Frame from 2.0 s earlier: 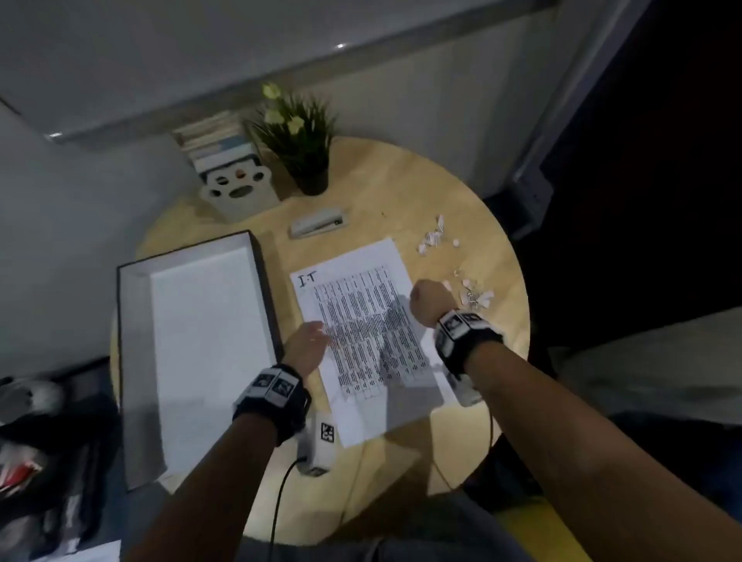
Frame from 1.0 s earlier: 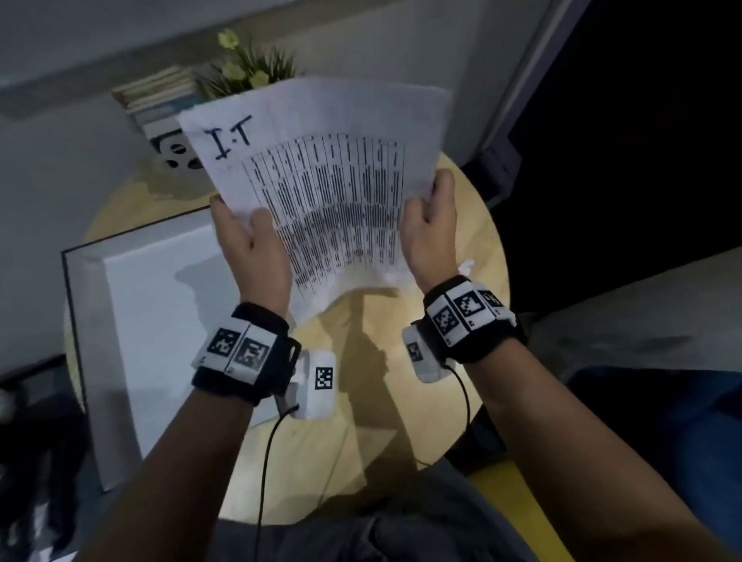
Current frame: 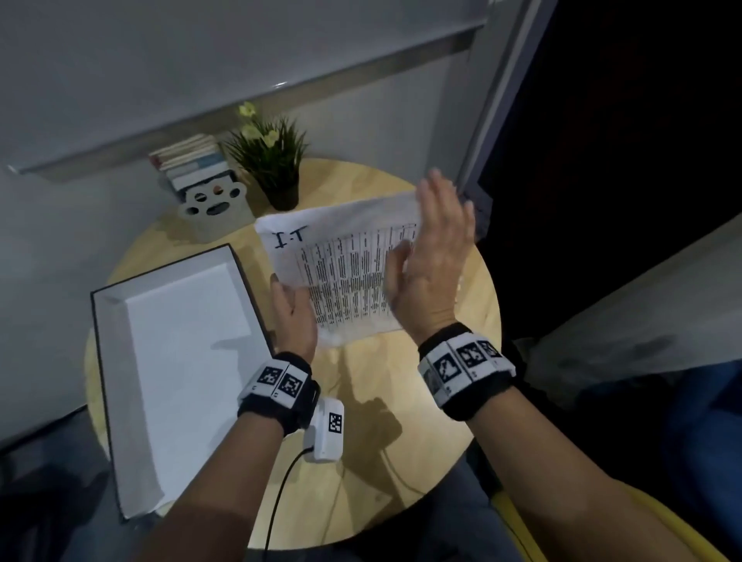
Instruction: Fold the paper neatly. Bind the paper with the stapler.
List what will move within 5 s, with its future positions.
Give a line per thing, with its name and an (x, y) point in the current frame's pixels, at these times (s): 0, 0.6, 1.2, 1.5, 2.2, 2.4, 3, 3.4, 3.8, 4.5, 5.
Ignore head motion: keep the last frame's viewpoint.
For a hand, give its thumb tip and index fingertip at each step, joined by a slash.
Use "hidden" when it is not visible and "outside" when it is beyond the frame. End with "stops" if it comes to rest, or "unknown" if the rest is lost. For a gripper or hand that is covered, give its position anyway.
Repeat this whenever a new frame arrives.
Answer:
printed paper stack marked IT: (345, 272) (356, 273) (378, 275) (368, 249) (358, 253) (356, 257) (357, 262) (356, 259) (356, 287) (330, 323) (335, 311)
gray stapler: hidden hidden hidden hidden hidden hidden hidden hidden hidden (278, 239) (338, 176)
left hand: (301, 283)/(297, 267) (308, 285)/(303, 272) (309, 239)/(309, 230) (288, 218)/(295, 208) (293, 231)/(297, 223) (297, 226)/(302, 221) (288, 230)/(299, 221) (277, 212)/(293, 189) (278, 232)/(281, 221) (253, 313)/(261, 320) (270, 289)/(270, 293)
right hand: (401, 245)/(422, 181) (418, 210)/(402, 207) (425, 212)/(402, 209) (439, 173)/(405, 164) (423, 193)/(402, 186) (405, 206)/(392, 189) (414, 198)/(396, 192) (412, 183)/(386, 178) (391, 174)/(369, 177) (292, 233)/(282, 227) (318, 176)/(331, 156)

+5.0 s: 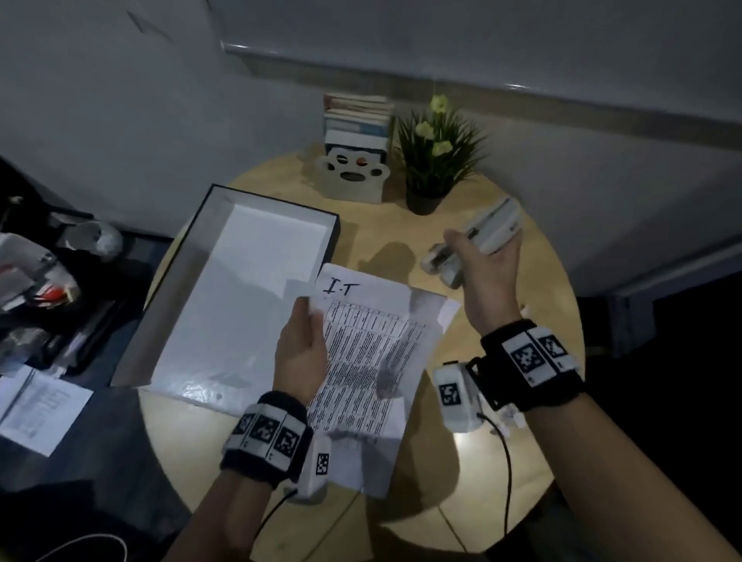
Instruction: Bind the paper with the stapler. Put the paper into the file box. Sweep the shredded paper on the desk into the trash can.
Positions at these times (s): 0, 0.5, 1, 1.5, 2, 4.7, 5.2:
printed paper stack marked IT: (365, 371) (387, 368) (390, 378) (389, 373) (393, 373) hidden hidden
gray stapler: (475, 240) (456, 273) (439, 286) (448, 275) (441, 262) (399, 250) (399, 250)
left hand: (322, 305)/(324, 304) (346, 331)/(356, 324) (364, 347)/(370, 342) (375, 351)/(381, 345) (379, 341)/(385, 328) unknown
right hand: (450, 229)/(483, 216) (463, 248)/(462, 242) (456, 254)/(447, 259) (461, 241)/(450, 249) (449, 224)/(450, 228) unknown

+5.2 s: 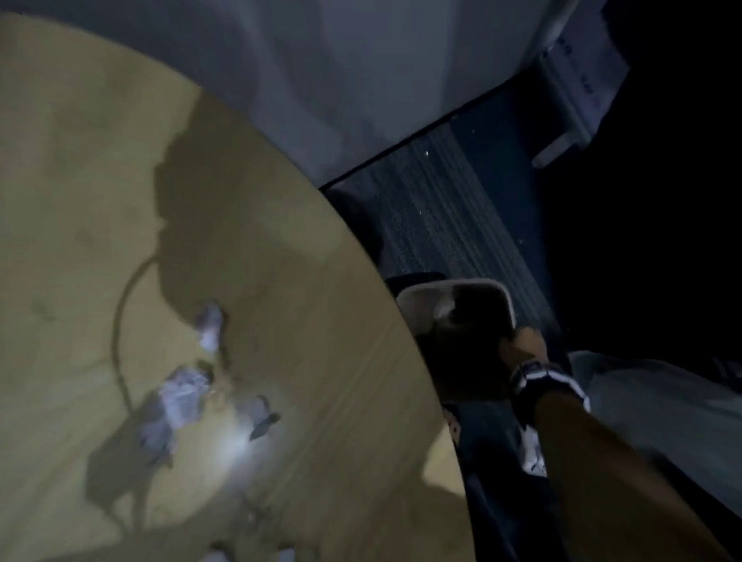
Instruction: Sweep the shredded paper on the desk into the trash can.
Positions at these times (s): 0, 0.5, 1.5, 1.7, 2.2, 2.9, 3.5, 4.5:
pile of white paper scraps: outside outside outside outside (342, 561) outside hidden hidden

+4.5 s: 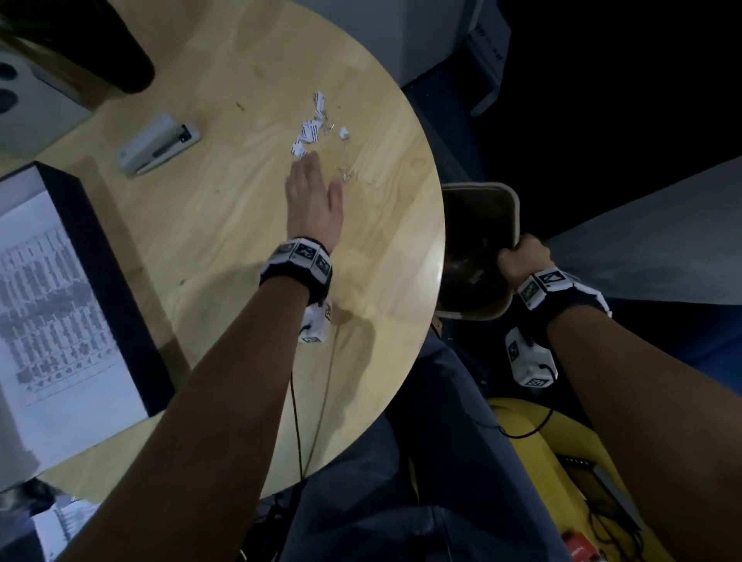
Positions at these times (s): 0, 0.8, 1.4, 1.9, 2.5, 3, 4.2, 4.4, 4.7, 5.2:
small trash can: (475, 250) (467, 205) (467, 185) (458, 167) (460, 170) (461, 175) (457, 177) (471, 159) (464, 185) (464, 192)
pile of printed paper scraps: (312, 129) (312, 129) (320, 120) (390, 134) (381, 152) (381, 152) (401, 126) hidden hidden hidden
left hand: (333, 179)/(312, 155) (396, 176)/(359, 161) (306, 111)/(285, 99) (396, 158)/(381, 135) (383, 129)/(356, 106) (279, 105)/(237, 84) (409, 137)/(380, 124) (472, 127)/(456, 115) (282, 181)/(254, 183) (449, 180)/(408, 167)
right hand: (505, 253)/(515, 252) (493, 201)/(502, 199) (498, 176)/(502, 171) (477, 156)/(482, 153) (482, 158)/(486, 154) (479, 161)/(481, 151) (481, 167)/(487, 168) (483, 169)/(491, 171) (490, 175)/(496, 175) (489, 188)/(496, 188)

